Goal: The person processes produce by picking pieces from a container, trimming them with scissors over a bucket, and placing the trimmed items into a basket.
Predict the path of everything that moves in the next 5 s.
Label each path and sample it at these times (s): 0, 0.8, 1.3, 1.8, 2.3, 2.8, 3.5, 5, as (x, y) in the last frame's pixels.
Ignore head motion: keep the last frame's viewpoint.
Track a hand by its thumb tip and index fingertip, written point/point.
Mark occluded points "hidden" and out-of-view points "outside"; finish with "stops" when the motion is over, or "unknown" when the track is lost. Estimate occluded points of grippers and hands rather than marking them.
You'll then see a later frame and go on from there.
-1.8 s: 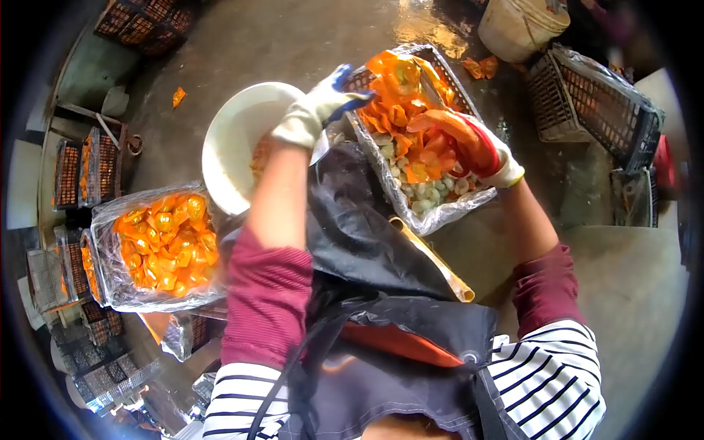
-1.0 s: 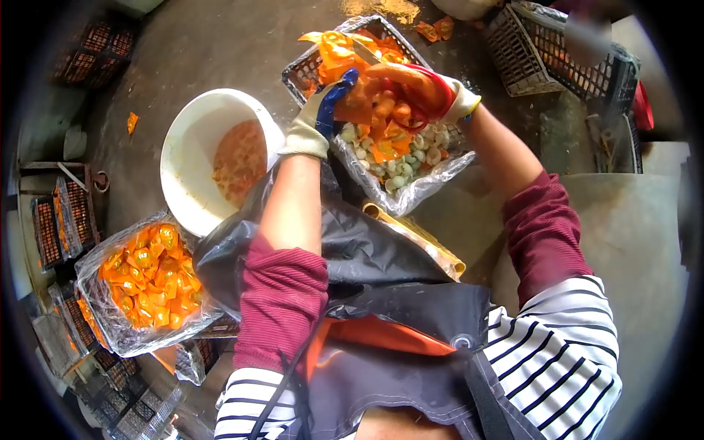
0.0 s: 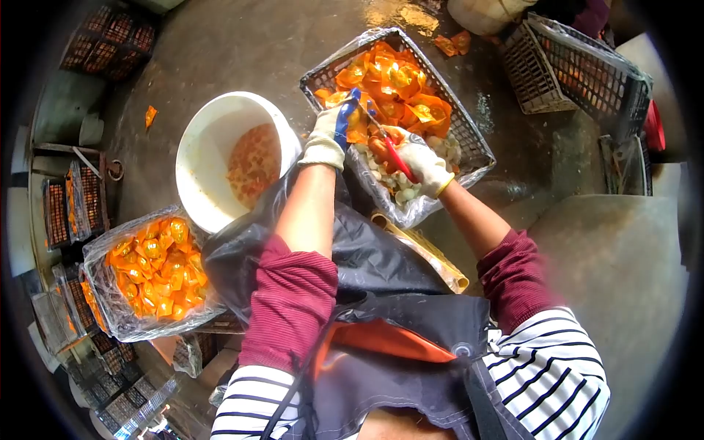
red-handled scissors: (386, 139) (397, 139) (430, 149) (407, 145) (403, 137) (419, 114) (424, 133) (245, 142)
orange plastic food packet: (354, 119) (352, 113) (366, 143) (377, 157) (372, 155) (371, 140) (247, 90) (149, 192)
left hand: (353, 91)/(357, 92) (334, 84)/(354, 86) (384, 130)/(386, 131) (396, 150)/(396, 146) (391, 138)/(394, 135) (380, 117)/(385, 121) (247, 87)/(255, 66) (138, 181)/(145, 177)
right hand: (378, 143)/(377, 135) (387, 143)/(384, 142) (426, 157)/(416, 162) (407, 154)/(391, 169) (399, 143)/(386, 155) (412, 133)/(403, 127) (405, 153)/(400, 135) (224, 149)/(224, 137)

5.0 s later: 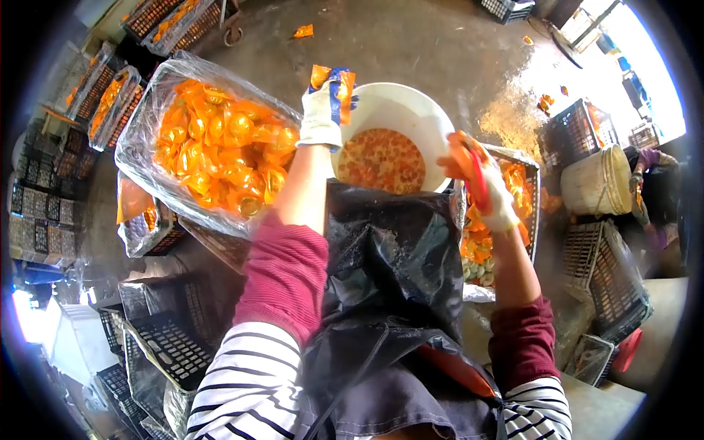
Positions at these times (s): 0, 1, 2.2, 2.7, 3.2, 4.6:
red-handled scissors: (474, 163) (390, 143) (391, 135) (389, 139) (398, 128) (388, 133)
orange plastic food packet: (334, 91) (349, 107) (368, 95) (380, 113) (380, 97) (372, 97)
left hand: (341, 74)/(344, 78) (328, 81)/(349, 83) (357, 108)/(356, 100) (355, 123)/(357, 127) (357, 99)/(363, 95) (355, 94)/(356, 101)
right hand: (464, 152)/(453, 140) (380, 149)/(380, 135) (382, 138)/(383, 138) (379, 141)/(383, 140) (390, 132)/(386, 139) (377, 137)/(376, 137)

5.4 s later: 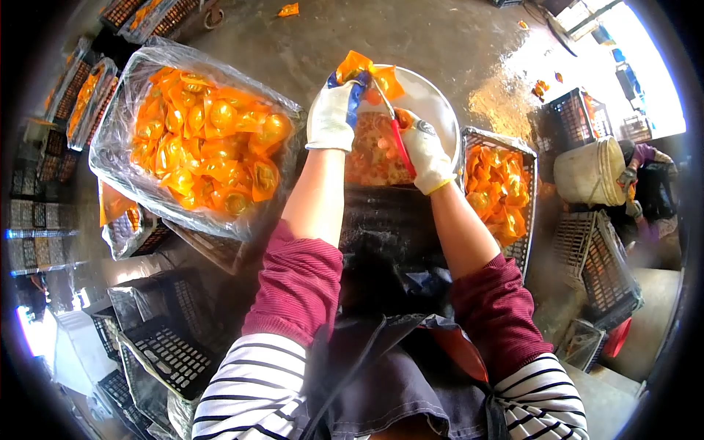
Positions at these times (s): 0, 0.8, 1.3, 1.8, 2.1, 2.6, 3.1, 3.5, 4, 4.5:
red-handled scissors: (394, 121) (460, 135) (446, 125) (442, 128) (437, 122) (404, 135) (396, 136) (388, 143) (385, 145) (397, 133)
orange plastic food packet: hidden hidden hidden (194, 157) (201, 131) (327, 91) (331, 93) (319, 98) (346, 114) (353, 82)
left hand: (361, 75)/(359, 76) (227, 138)/(226, 132) (280, 129)/(278, 109) (168, 157)/(187, 131) (210, 123)/(217, 112) (316, 84)/(319, 82) (310, 74)/(329, 74) (299, 88)/(315, 84) (327, 81)/(337, 90) (343, 95)/(344, 91)
right hand: (393, 124)/(385, 119) (484, 120)/(456, 108) (449, 109)/(425, 105) (438, 144)/(424, 107) (428, 116)/(417, 114) (391, 139)/(389, 136) (382, 143)/(381, 135) (376, 152)/(378, 137) (377, 155)/(379, 143) (385, 139)/(385, 128)

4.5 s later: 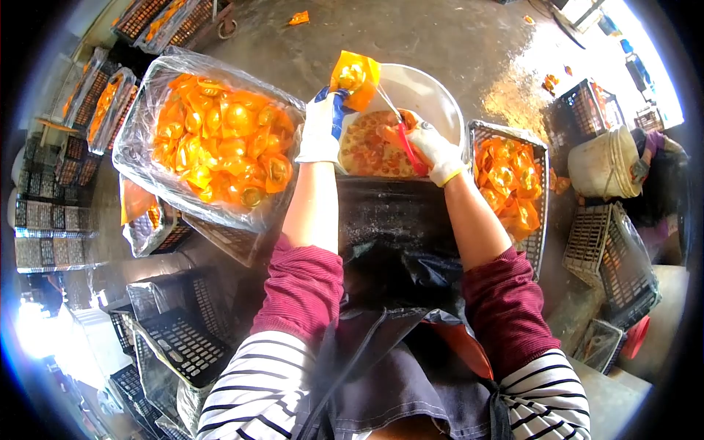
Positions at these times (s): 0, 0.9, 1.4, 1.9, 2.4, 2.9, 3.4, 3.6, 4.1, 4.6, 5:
red-handled scissors: (399, 124) (392, 122) (395, 124) (395, 122) (396, 128) (393, 121) (395, 126) (397, 125) (398, 126) (426, 115) (469, 124)
orange plastic food packet: (355, 79) (364, 83) (371, 88) (367, 87) (381, 103) (374, 90) (373, 92) (374, 91) (374, 95) (406, 69) (511, 119)
left hand: (345, 92)/(347, 89) (349, 90)/(352, 92) (352, 97)/(348, 94) (348, 96)/(349, 90) (349, 100)/(348, 97) (358, 79)/(368, 82) (356, 79)/(360, 85) (360, 83)/(363, 86) (360, 99)/(356, 87) (345, 73)/(351, 66) (211, 152)/(211, 146)
right hand: (388, 131)/(388, 121) (388, 128)/(386, 124) (382, 130)/(386, 125) (384, 130)/(386, 124) (385, 131)/(385, 125) (389, 131)/(382, 124) (388, 132)/(384, 127) (392, 128)/(386, 124) (398, 127)/(399, 122) (416, 111)/(412, 106) (489, 106)/(458, 97)

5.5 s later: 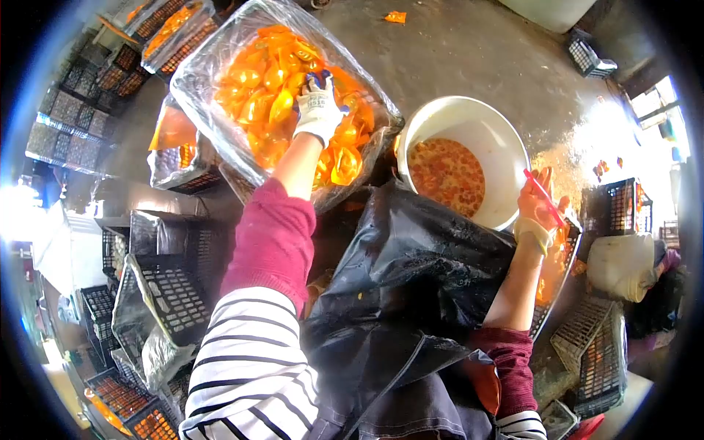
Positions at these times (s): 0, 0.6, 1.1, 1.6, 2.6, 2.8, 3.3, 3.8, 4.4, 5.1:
red-handled scissors: (544, 196) (530, 187) (532, 184) (493, 174) (540, 293) (537, 298) (528, 290) (525, 289) (525, 291) (528, 295)
orange plastic food packet: (316, 82) (292, 90) (367, 93) (453, 107) (563, 268) (553, 264) (545, 262) (543, 263) (535, 253) (532, 264)
left hand: (344, 106)/(324, 71) (283, 89)/(290, 76) (365, 79)/(368, 75) (461, 85)/(463, 91) (579, 248)/(575, 257) (550, 267)/(548, 262) (541, 262)/(539, 260) (538, 262)/(533, 266) (529, 251)/(528, 249) (529, 259)/(526, 259)
right hand: (565, 196)/(556, 176) (549, 171)/(527, 154) (535, 172)/(522, 160) (489, 172)/(484, 164) (540, 296)/(531, 287) (541, 297)/(528, 290) (529, 286)/(525, 279) (527, 281)/(524, 276) (528, 285)/(523, 280) (529, 291)/(521, 291)

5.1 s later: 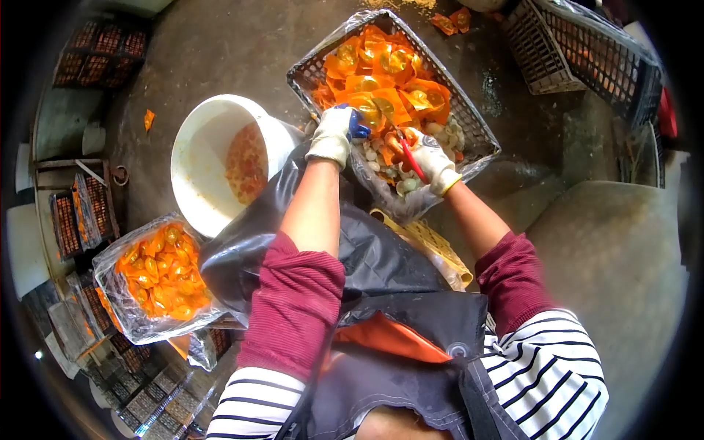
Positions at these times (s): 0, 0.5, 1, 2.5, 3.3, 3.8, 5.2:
red-handled scissors: (400, 139) (407, 129) (394, 135) (374, 108) (206, 182) (198, 196) (191, 197)
orange plastic food packet: (373, 109) (374, 97) (370, 98) (376, 66) hidden hidden hidden
orange plastic food packet: hidden hidden hidden hidden (169, 291) (143, 238) (160, 186)
left hand: (360, 114)/(362, 114) (354, 88)/(353, 86) (352, 92)/(353, 97) (145, 233)/(158, 211) (166, 290)/(168, 283) (139, 248)/(141, 233) (153, 209)/(159, 193)
right hand: (388, 140)/(393, 143) (393, 130)/(387, 134) (381, 137)/(381, 144) (362, 86)/(336, 87) (183, 160)/(185, 168) (188, 201)/(188, 199) (201, 214)/(199, 204)

